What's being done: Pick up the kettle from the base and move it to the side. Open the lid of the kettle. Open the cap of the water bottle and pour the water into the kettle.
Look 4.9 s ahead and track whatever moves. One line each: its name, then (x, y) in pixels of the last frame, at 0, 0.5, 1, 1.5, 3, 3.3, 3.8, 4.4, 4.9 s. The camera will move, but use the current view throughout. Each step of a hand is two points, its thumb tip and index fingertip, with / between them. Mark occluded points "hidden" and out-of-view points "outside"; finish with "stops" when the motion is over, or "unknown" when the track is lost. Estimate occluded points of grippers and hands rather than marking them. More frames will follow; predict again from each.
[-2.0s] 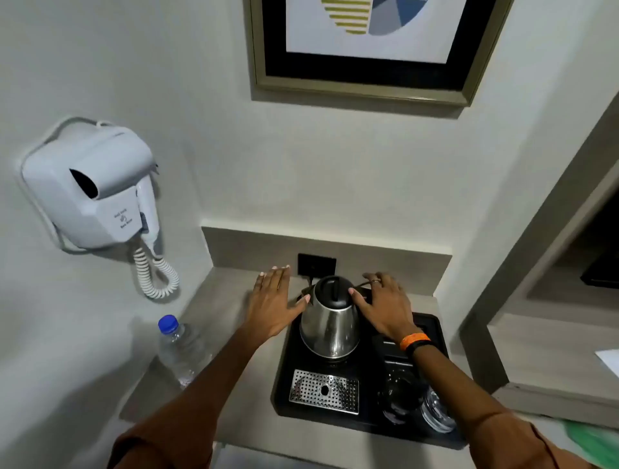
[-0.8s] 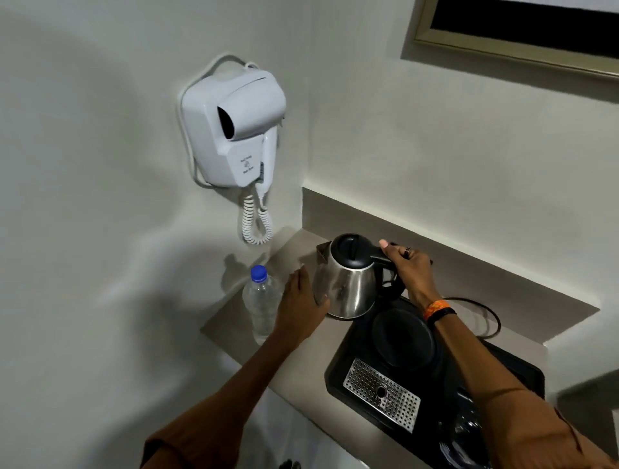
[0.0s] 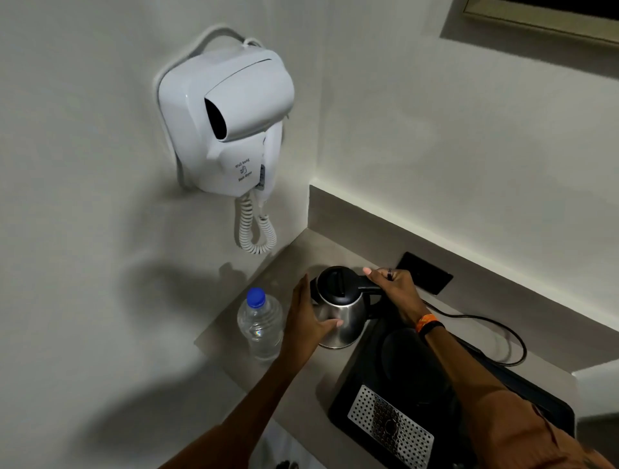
clear plastic water bottle: (261, 326) (261, 326) (261, 326) (261, 326) (266, 329) (266, 329) (277, 319) (269, 318) (260, 316)
left hand: (343, 326)/(304, 276) (342, 325)/(311, 279) (343, 324)/(312, 281) (343, 325)/(308, 279) (286, 315)/(261, 298) (283, 306)/(263, 294) (310, 293)/(299, 281) (323, 291)/(314, 274) (321, 292)/(313, 276)
right hand: (365, 270)/(372, 290) (333, 283)/(351, 274) (346, 275)/(353, 291) (373, 275)/(362, 283) (381, 276)/(371, 268) stops

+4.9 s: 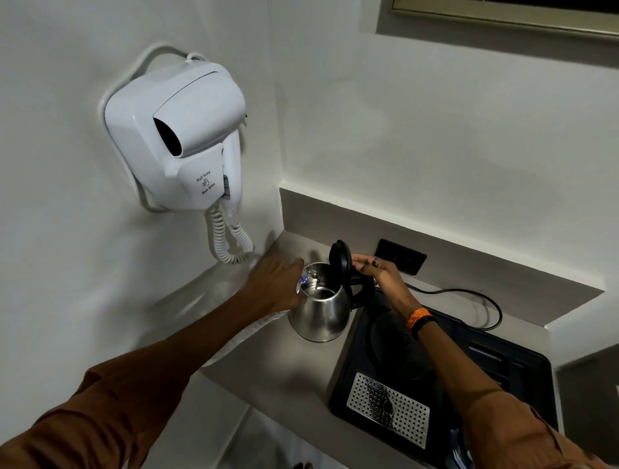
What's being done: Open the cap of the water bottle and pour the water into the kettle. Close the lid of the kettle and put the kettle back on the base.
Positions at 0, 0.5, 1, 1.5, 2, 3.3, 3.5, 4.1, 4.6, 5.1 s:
clear plastic water bottle: (247, 324) (239, 321) (236, 322) (235, 322) (235, 322) (248, 327) (259, 324) (260, 325) stops
blue bottle cap: hidden hidden hidden hidden hidden hidden hidden (236, 281) (240, 288) (245, 298)
left hand: (303, 290)/(293, 276) (301, 287)/(289, 269) (300, 286)/(288, 266) (298, 286)/(287, 264) (298, 287)/(286, 266) (297, 289)/(281, 270) (295, 284)/(278, 263) (261, 288)/(242, 280) (255, 288)/(263, 278) (252, 291)/(260, 279)
right hand: (359, 267)/(350, 258) (358, 267)/(349, 259) (359, 269)/(349, 259) (358, 270)/(347, 259) (359, 270)/(350, 261) (357, 270)/(347, 260) (354, 262)/(343, 265) (353, 261)/(341, 275) (341, 261)/(335, 259) (319, 276)/(322, 261)

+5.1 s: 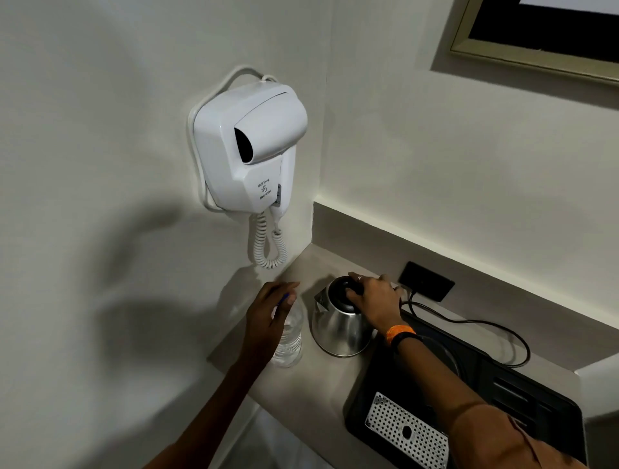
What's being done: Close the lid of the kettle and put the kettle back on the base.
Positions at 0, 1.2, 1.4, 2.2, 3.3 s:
steel electric kettle: (342, 317) (350, 311) (365, 292) (458, 349) (448, 357)
left hand: (290, 295)/(297, 284) (372, 330)/(318, 284) (385, 312)/(341, 258) (479, 380)/(439, 291) (443, 378)/(430, 315)
right hand: (349, 289)/(352, 275) (394, 309)/(387, 292) (412, 297)/(412, 278) (512, 379)/(522, 354) (525, 362)/(511, 350)

